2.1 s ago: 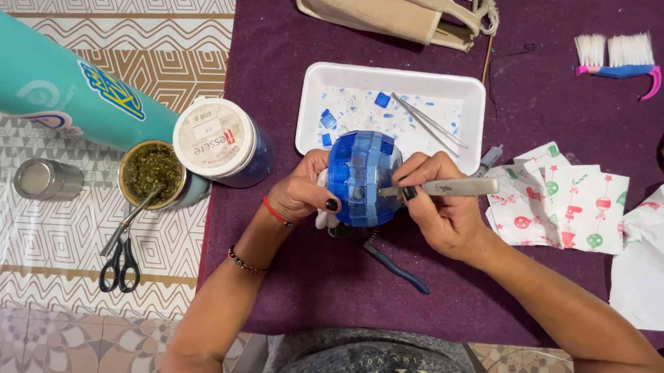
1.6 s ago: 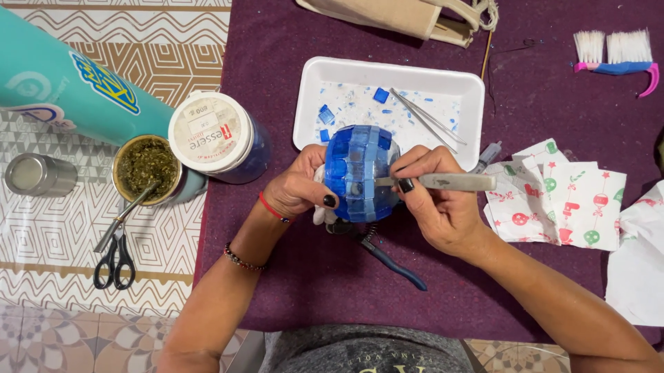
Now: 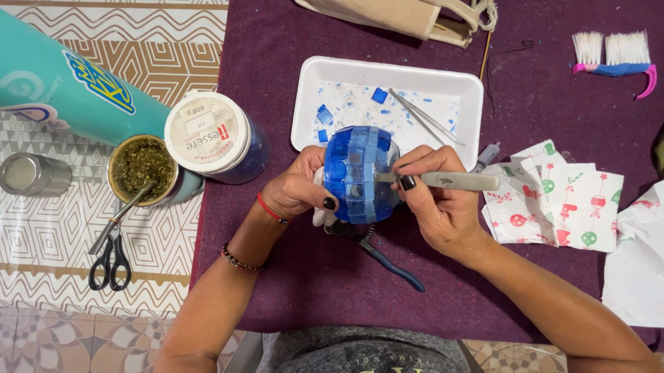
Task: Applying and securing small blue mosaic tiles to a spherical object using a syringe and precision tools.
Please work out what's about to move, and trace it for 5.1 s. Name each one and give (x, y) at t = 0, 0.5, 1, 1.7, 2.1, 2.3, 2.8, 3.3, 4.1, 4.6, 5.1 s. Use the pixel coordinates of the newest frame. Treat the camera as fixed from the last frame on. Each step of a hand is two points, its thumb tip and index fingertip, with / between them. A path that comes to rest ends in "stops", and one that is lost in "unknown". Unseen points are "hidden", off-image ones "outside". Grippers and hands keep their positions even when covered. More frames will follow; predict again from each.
right hand: (406, 178)/(403, 173) (405, 181)/(401, 177) (404, 183)/(401, 179) (405, 179)/(404, 176) (403, 184)/(401, 181) (405, 181)/(402, 176) (408, 180)/(406, 177) (404, 183)/(402, 181) (405, 183)/(402, 180) (407, 187)/(404, 182) (418, 180)/(415, 180)

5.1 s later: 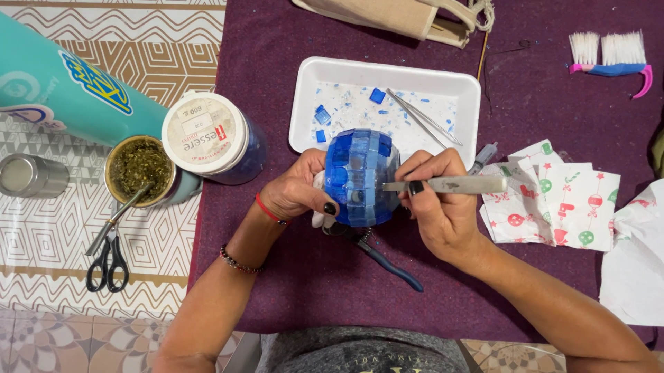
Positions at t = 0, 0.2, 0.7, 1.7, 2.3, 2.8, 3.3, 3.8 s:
round glass bowl with blue mosaic tiles: (361, 177) (361, 176) (357, 168) (374, 167) (374, 165) (358, 180) (358, 183) (359, 186)
flat metal scraper knife: (445, 185) (466, 181) (431, 157) (419, 161) (428, 164) (509, 187) (462, 181) (441, 215)
left hand: (337, 215)/(341, 197) (334, 215)/(337, 198) (337, 216)/(334, 198) (382, 208)/(380, 193) (341, 136)/(348, 175) (317, 132)/(362, 141) (332, 134)/(367, 144) (345, 139)/(343, 184)
right hand: (416, 180)/(413, 179) (443, 174)/(437, 175) (382, 186)/(417, 119) (386, 202)/(397, 125) (375, 215)/(422, 121) (512, 189)/(467, 136) (437, 184)/(430, 175) (427, 213)/(417, 202)

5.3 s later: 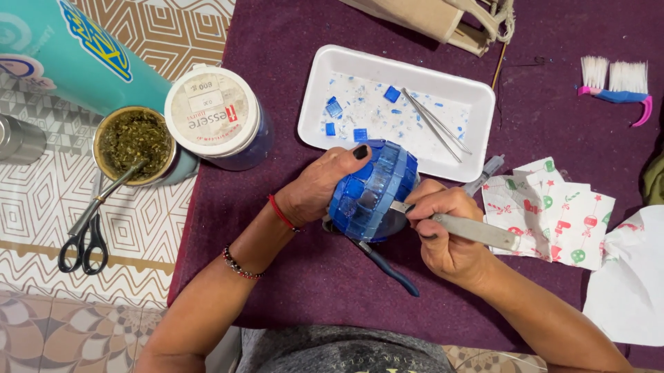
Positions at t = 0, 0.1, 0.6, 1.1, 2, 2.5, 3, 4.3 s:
right hand: (424, 227)/(414, 211) (427, 228)/(414, 212) (430, 229)/(415, 213) (431, 228)/(416, 214) (440, 232)/(421, 214) (431, 232)/(416, 215) (432, 230)/(418, 215) (440, 231)/(419, 213)

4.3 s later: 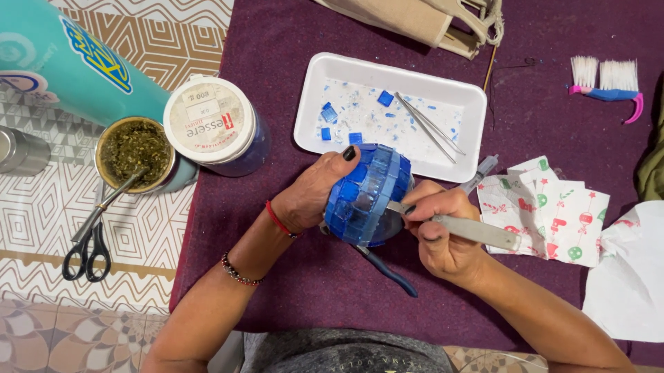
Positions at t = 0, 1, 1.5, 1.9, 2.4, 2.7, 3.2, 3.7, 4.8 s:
left hand: (358, 146)/(351, 188) (355, 143)/(359, 182) (360, 138)/(349, 186) (362, 140)/(344, 189) (365, 138)/(347, 190) (364, 138)/(349, 189) (361, 140)/(351, 187) (359, 141)/(351, 187) (357, 142)/(380, 168)

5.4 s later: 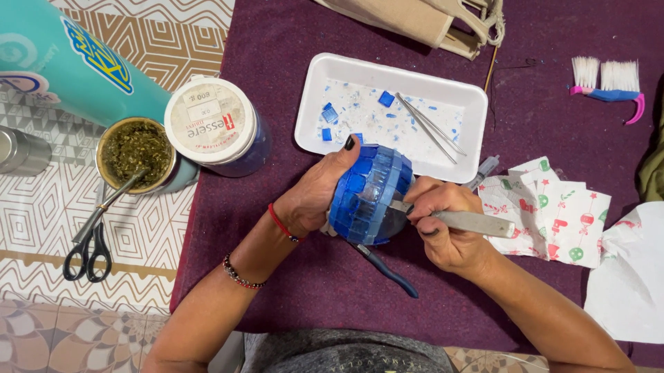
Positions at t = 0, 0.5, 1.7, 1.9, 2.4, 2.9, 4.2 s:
flat metal scraper knife: (451, 219) (452, 219) (454, 219) (464, 210) (496, 242) (457, 243) (459, 227)
left hand: (358, 141)/(378, 171) (360, 136)/(375, 174) (370, 133)/(399, 172) (359, 134)/(390, 163) (344, 135)/(392, 155) (343, 135)/(389, 153) (347, 129)/(375, 156)
right hand: (424, 223)/(411, 214) (425, 224)/(414, 216) (423, 227)/(414, 222) (443, 221)/(418, 213) (465, 239)/(463, 221) (425, 240)/(417, 227) (425, 223)/(416, 223)

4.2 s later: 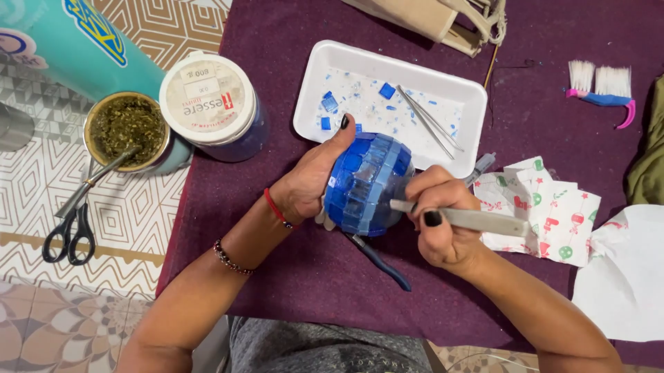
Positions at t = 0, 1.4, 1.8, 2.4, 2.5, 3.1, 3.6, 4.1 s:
flat metal scraper knife: (459, 217) (429, 241) (530, 189) (508, 178) (495, 177) (508, 182) (484, 178) (467, 184)
left hand: (349, 115)/(375, 145) (349, 118)/(384, 153) (352, 129)/(362, 162) (344, 122)/(349, 154) (342, 124)/(358, 147) (331, 109)/(373, 140) (336, 113)/(384, 137) (346, 114)/(395, 143)
right hand: (425, 211)/(415, 212) (399, 255)/(406, 235) (536, 218)/(517, 139) (487, 177)/(475, 152) (492, 184)/(473, 156) (482, 182)/(464, 175) (463, 172)/(449, 173) (447, 180)/(434, 177)

